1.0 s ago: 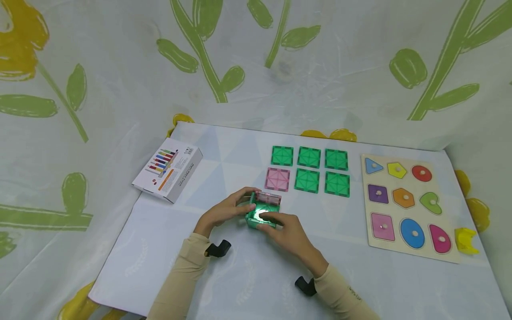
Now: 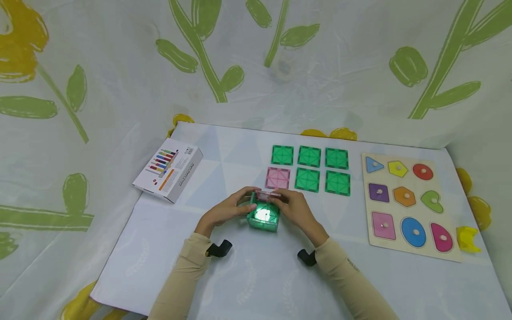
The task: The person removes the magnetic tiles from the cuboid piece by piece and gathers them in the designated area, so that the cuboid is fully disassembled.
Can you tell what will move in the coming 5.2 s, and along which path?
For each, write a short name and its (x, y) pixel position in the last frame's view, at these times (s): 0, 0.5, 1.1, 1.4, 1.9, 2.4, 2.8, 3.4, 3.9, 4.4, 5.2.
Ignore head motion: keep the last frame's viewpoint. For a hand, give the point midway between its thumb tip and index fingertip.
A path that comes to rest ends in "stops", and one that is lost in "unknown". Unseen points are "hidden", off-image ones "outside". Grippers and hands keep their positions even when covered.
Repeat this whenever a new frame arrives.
pink square magnetic tile: (269, 196) (269, 197) (272, 191) (283, 187) (321, 198) (336, 207) (338, 211) stops
right hand: (269, 198) (268, 199) (273, 192) (286, 189) (327, 193) (345, 200) (347, 203) stops

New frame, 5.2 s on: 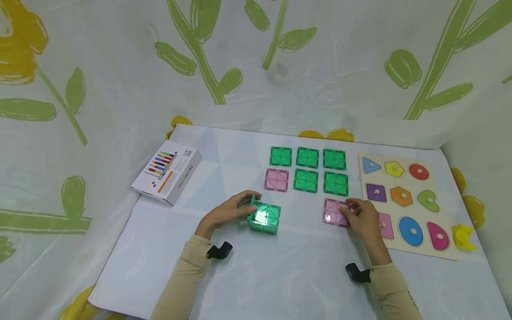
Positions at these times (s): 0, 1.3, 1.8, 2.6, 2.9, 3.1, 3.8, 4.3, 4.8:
right hand: (344, 205) (298, 211) (266, 225) (254, 229) stops

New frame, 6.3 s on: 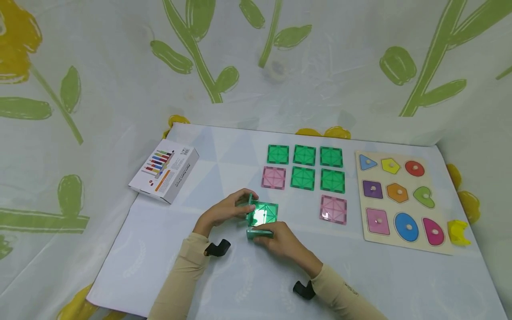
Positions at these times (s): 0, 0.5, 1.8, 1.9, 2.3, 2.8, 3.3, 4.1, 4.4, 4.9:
green square magnetic tile: (260, 234) (273, 231) (302, 200) (302, 200) (301, 200) (301, 203) stops
right hand: (251, 237) (265, 229) (298, 198) (297, 198) (296, 198) (297, 205) (297, 211) (297, 212) (297, 211) (288, 209)

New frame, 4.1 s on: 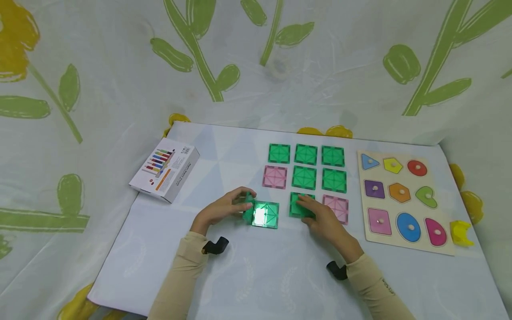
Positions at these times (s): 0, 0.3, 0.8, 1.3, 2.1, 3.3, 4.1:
green square magnetic tile: (249, 208) (247, 207) (241, 209) (243, 210) (245, 210) (246, 228) (271, 244)
green square magnetic tile: (266, 214) (266, 214) (266, 214) (266, 215) (265, 213) (270, 205) (271, 205)
left hand: (252, 202) (249, 200) (245, 202) (246, 209) (247, 208) (250, 227) (274, 247)
right hand: (299, 211) (298, 211) (289, 209) (267, 216) (262, 216) (276, 206) (309, 217)

